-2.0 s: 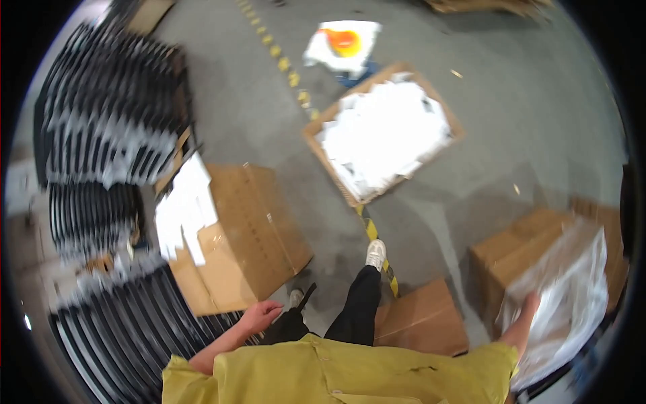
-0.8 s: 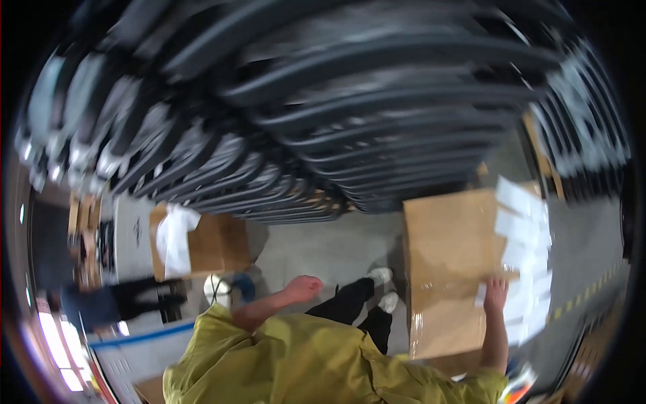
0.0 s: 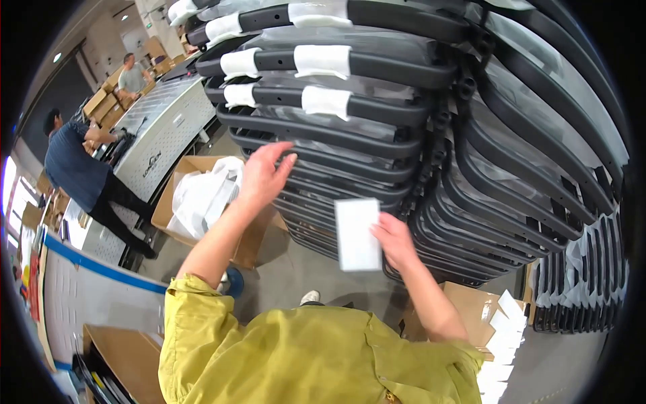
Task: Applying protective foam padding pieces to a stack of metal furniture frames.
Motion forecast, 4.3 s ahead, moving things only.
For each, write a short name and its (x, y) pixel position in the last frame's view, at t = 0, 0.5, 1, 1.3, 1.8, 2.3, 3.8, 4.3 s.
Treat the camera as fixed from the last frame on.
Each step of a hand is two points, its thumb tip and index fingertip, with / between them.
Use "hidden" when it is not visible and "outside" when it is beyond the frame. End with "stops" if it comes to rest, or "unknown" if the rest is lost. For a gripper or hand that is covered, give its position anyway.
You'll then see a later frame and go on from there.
white foam piece: (358, 234) (264, 150) (260, 139) (253, 128) (255, 120) (255, 123) (251, 124) (245, 121)
left hand: (293, 160)/(290, 148) (277, 120)/(276, 112) (270, 122)/(271, 117) (261, 125)/(260, 120) (257, 138)/(255, 129) (264, 129)/(267, 116) (265, 124)/(271, 114) (265, 127)/(273, 118)
right hand: (373, 230)/(369, 220) (286, 142)/(286, 137) (272, 160)/(274, 156) (270, 148)/(272, 144) (272, 143)/(275, 138) (268, 153)/(274, 150) (267, 169)/(263, 164) (259, 160)/(256, 153)

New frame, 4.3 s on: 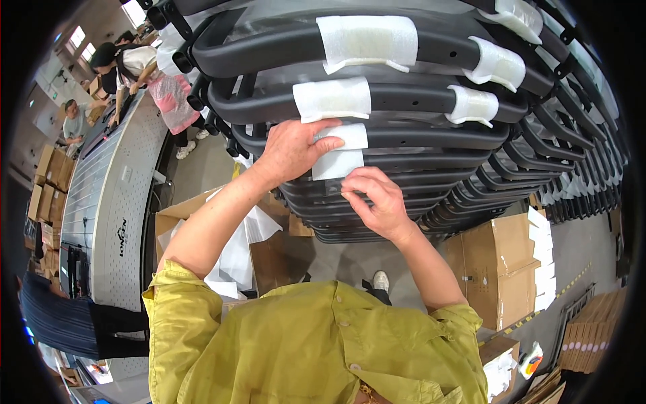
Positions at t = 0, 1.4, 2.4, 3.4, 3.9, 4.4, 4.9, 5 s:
white foam piece: (341, 147) (352, 135) hidden hidden (336, 141) stops
white foam piece: hidden hidden (537, 276) (523, 230) (513, 223) (500, 227) (444, 194) (433, 179)
left hand: (340, 144)/(335, 126) (319, 142)/(328, 130) (419, 170)/(416, 162) (519, 229)/(516, 225) (492, 230)/(487, 223) (495, 226)/(491, 214) (440, 146)/(430, 128) (416, 132)/(405, 119)
right hand: (349, 193)/(349, 187) (391, 176)/(394, 163) (531, 277)/(539, 283) (563, 227)/(558, 214) (543, 210)/(541, 207) (527, 203)/(522, 187) (457, 206)/(447, 203) (444, 187)/(433, 184)

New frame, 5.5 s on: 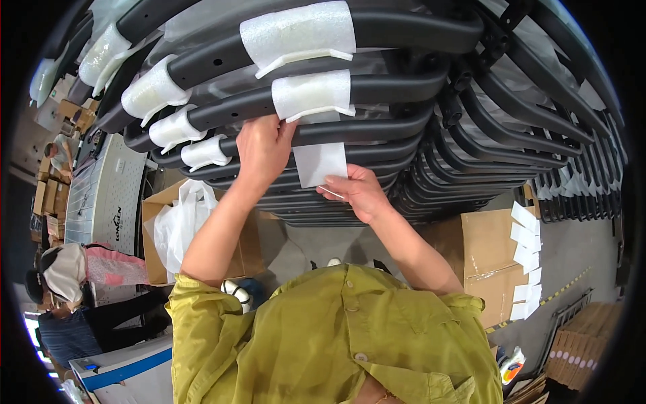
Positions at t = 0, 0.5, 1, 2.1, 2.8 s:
white foam piece: (320, 160) (325, 139) (326, 135) (332, 139) (323, 134)
left hand: (294, 126)/(284, 127) (304, 156)/(302, 148) (326, 153)/(318, 119) (315, 149)/(324, 124) (319, 144)/(314, 120)
right hand: (329, 175)/(323, 172) (327, 156)/(320, 155) (349, 169)/(337, 164) (351, 198)/(344, 190) (337, 139)/(331, 133)

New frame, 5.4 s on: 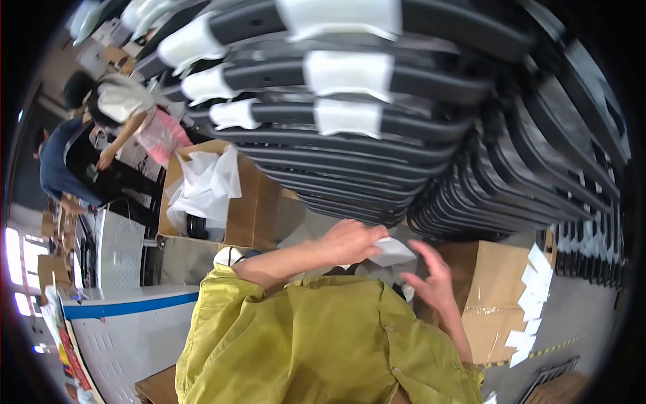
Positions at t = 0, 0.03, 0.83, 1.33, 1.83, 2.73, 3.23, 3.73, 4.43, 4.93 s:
white foam piece: (392, 251) (381, 247) (280, 157) (276, 140) (285, 137) (270, 130) (272, 134) (266, 134) stops
left hand: (378, 252)/(381, 239) (369, 248)/(372, 234) (275, 129)/(272, 121) (255, 151)/(258, 141) (277, 145)/(273, 131) (272, 145)/(268, 131) (271, 138)/(271, 131) (246, 127)/(252, 130) (268, 101)/(267, 94) (287, 141)/(288, 134)
right hand: (413, 261)/(417, 252) (401, 257)/(404, 247) (295, 158)/(296, 154) (291, 151)/(293, 146) (285, 159)/(288, 153) (269, 138)/(266, 147) (295, 136)/(284, 148) (389, 243)/(382, 246) (523, 303)/(528, 297) (518, 304)/(521, 297)

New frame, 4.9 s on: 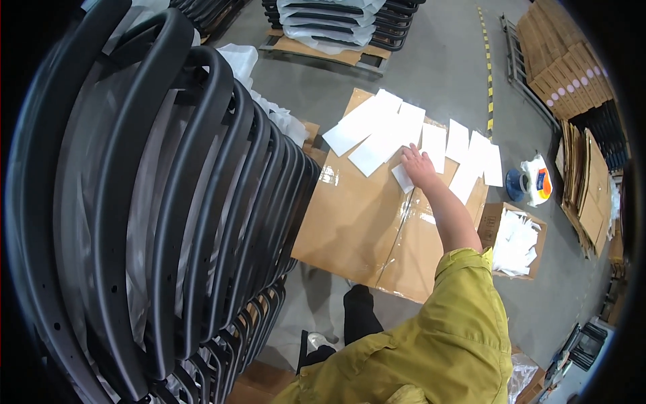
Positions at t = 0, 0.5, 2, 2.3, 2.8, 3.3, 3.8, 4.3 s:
white foam piece: (406, 176) (373, 239) outside outside outside stops
white foam piece: (376, 148) hidden hidden hidden hidden hidden (369, 147) (363, 121)
left hand: (194, 398)/(189, 394) (226, 400)/(221, 397) outside outside outside outside outside outside
right hand: (411, 168)/(403, 159) (380, 236)/(375, 229) outside outside outside (236, 387)/(241, 388) (365, 171)/(361, 160) (377, 143)/(372, 139)

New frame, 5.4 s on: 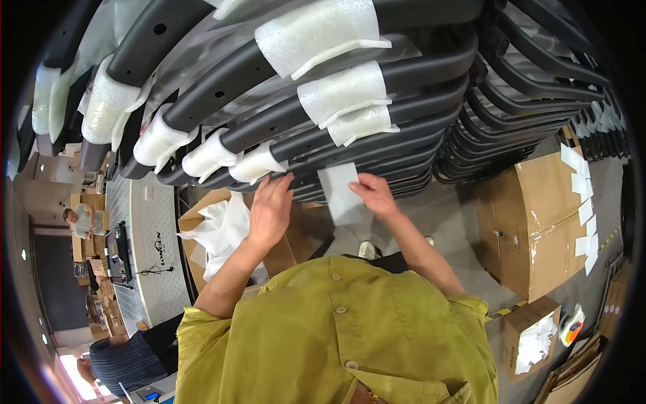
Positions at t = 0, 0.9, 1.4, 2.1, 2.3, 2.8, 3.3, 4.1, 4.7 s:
white foam piece: (342, 193) (289, 185) (292, 178) (265, 180) (291, 170) hidden hidden (278, 177) (278, 177)
white foam piece: (581, 244) (581, 244) (581, 244) (581, 244) (581, 244) (581, 244) (578, 249) (445, 212) (381, 162)
left hand: (287, 194)/(288, 179) (267, 180)/(265, 178) (285, 185)/(278, 177) (265, 175)/(268, 170) (270, 166)/(267, 162) (257, 183)/(253, 180) (365, 179)/(367, 171) (427, 216)/(426, 204) (358, 134)/(352, 129)
right hand: (351, 188)/(349, 186) (293, 188)/(292, 186) (299, 195)/(299, 197) (277, 175)/(277, 186) (343, 185)/(341, 194) (563, 239)/(565, 244) (570, 251)/(570, 259) (456, 214)/(456, 202) (379, 151)/(376, 146)

